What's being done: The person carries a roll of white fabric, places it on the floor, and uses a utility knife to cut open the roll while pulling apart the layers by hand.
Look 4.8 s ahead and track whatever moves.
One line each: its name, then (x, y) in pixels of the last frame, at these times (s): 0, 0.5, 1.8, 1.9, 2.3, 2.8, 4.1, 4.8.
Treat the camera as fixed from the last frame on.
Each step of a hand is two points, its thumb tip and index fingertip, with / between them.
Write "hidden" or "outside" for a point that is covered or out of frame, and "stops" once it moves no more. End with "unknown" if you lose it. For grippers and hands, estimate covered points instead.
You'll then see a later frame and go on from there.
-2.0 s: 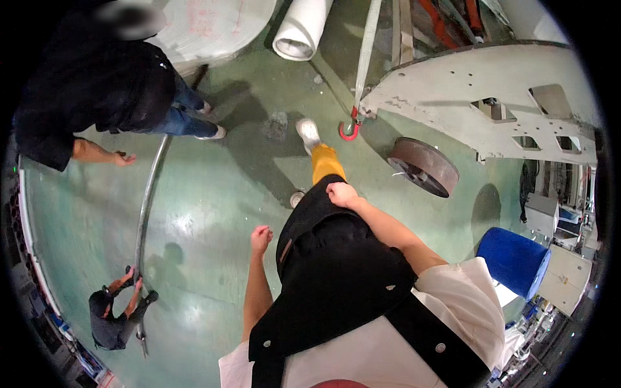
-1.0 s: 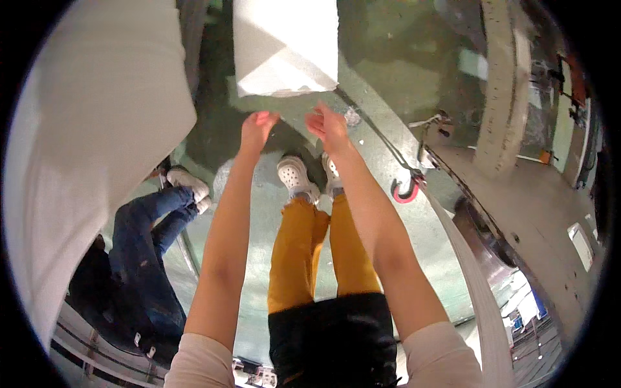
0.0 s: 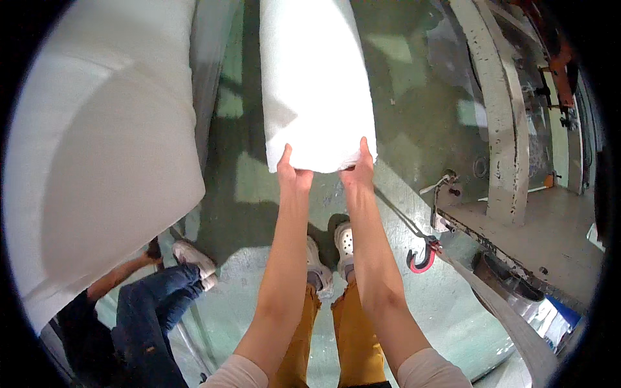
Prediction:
long white fabric roll: (315, 82) (323, 85) (335, 186) (334, 204) (333, 257) (333, 308) (337, 328) (335, 329)
left hand: (288, 144)/(294, 135) (295, 157)/(302, 154) (313, 215)/(311, 196) (315, 231)/(311, 214) (322, 269)/(318, 267) (318, 320)/(314, 314) (321, 332)/(320, 320) (317, 325)/(312, 323)
right hand: (366, 138)/(353, 129) (342, 161)/(340, 150) (354, 212)/(353, 191) (353, 227)/(354, 220) (355, 276)/(355, 257) (349, 325)/(350, 306) (357, 327)/(353, 320) (363, 341)/(359, 336)

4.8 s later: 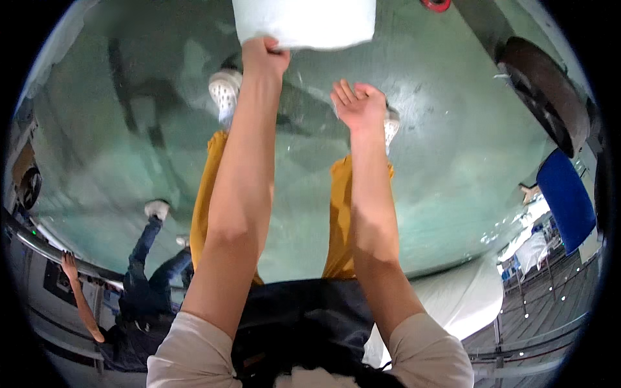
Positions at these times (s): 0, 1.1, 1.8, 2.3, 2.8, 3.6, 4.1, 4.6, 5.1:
long white fabric roll: (306, 21) (326, 21) (328, 53) (322, 15) outside (348, 100) (343, 215) (323, 272) (282, 286)
left hand: (272, 42)/(264, 40) (277, 37)/(281, 22) (313, 144)/(309, 126) (321, 208)/(318, 178) (297, 240)/(289, 230) (308, 270)/(309, 268) (307, 303)/(307, 303) (294, 314)/(294, 311) (276, 320)/(277, 315)
right hand: (360, 85)/(350, 81) (342, 35)/(339, 21) (370, 127)/(365, 108) (361, 197)/(356, 173) (332, 224)/(328, 200) (338, 275)/(333, 262) (334, 299)/(329, 288) (310, 315)/(307, 307) (288, 320)/(288, 314)

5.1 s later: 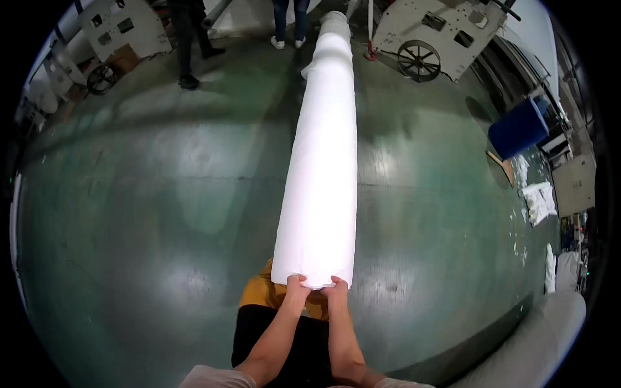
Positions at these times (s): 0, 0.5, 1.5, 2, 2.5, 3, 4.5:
long white fabric roll: (322, 160) (301, 206) (299, 203) (278, 233) (272, 251) (355, 221) (355, 221)
left hand: (305, 276)/(307, 267) (257, 317)/(261, 305) (248, 296)/(254, 286) (229, 310)/(232, 302) (228, 310)/(234, 301) (227, 315)/(231, 316) (178, 199)/(191, 193)
right hand: (334, 276)/(330, 271) (284, 313)/(282, 309) (272, 304)/(277, 294) (251, 317)/(253, 310) (249, 319)/(251, 312) (254, 343)/(253, 345) (181, 259)/(188, 262)

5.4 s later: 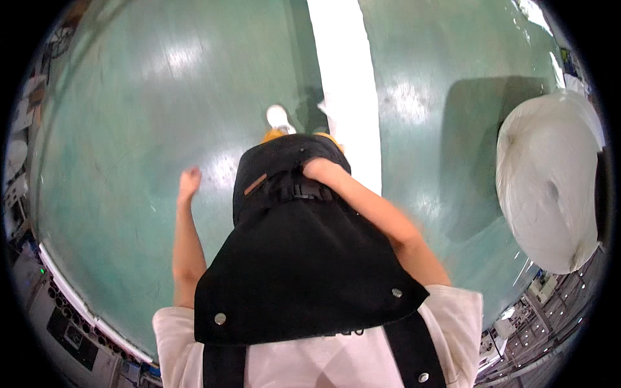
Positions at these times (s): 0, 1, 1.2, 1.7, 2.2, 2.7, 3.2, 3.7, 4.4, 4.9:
left hand: (199, 173)/(199, 169) outside unknown

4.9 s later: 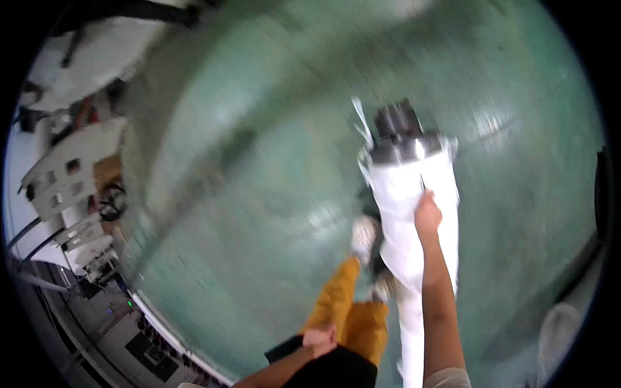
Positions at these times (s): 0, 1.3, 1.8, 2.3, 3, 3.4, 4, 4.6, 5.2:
utility knife: (424, 186) hidden (381, 383) (292, 383) outside outside outside outside (372, 384)
left hand: (334, 335)/(331, 332) (338, 342)/(337, 335) (309, 382)/(310, 375) outside outside/(256, 387) (254, 387)/(254, 385) outside outside (315, 343)/(310, 339)
right hand: (424, 198)/(428, 194) (386, 351)/(384, 353) (381, 381)/(375, 384) (291, 382)/(286, 380) outside outside outside outside (382, 374)/(373, 379)

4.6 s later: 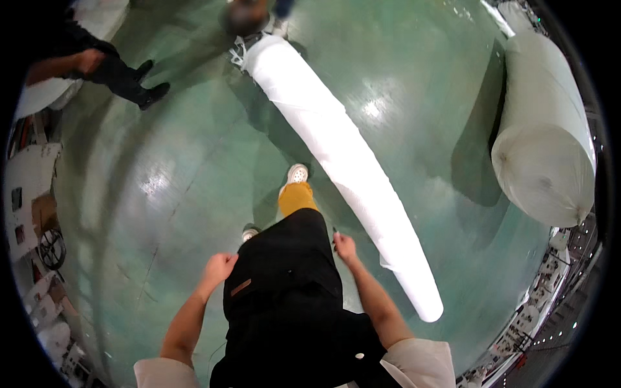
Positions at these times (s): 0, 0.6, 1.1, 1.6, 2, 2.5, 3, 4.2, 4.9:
utility knife: (336, 236) (326, 167) (288, 166) (299, 128) (307, 101) (341, 99) (345, 103) (270, 49) (282, 53)
left hand: (235, 258)/(228, 266) (243, 132)/(238, 138) (268, 41)/(259, 41) (266, 41)/(257, 46) (227, 55)/(222, 61) (268, 104)/(261, 114) (266, 100)/(252, 108) (264, 130)/(260, 128) (274, 137)/(271, 135)
right hand: (335, 232)/(335, 243) (327, 154)/(322, 161) (292, 162)/(286, 163) (287, 152)/(281, 152) (313, 95)/(305, 100) (340, 96)/(337, 106) (342, 101)/(334, 109) (271, 53)/(276, 54) (283, 56)/(288, 56)

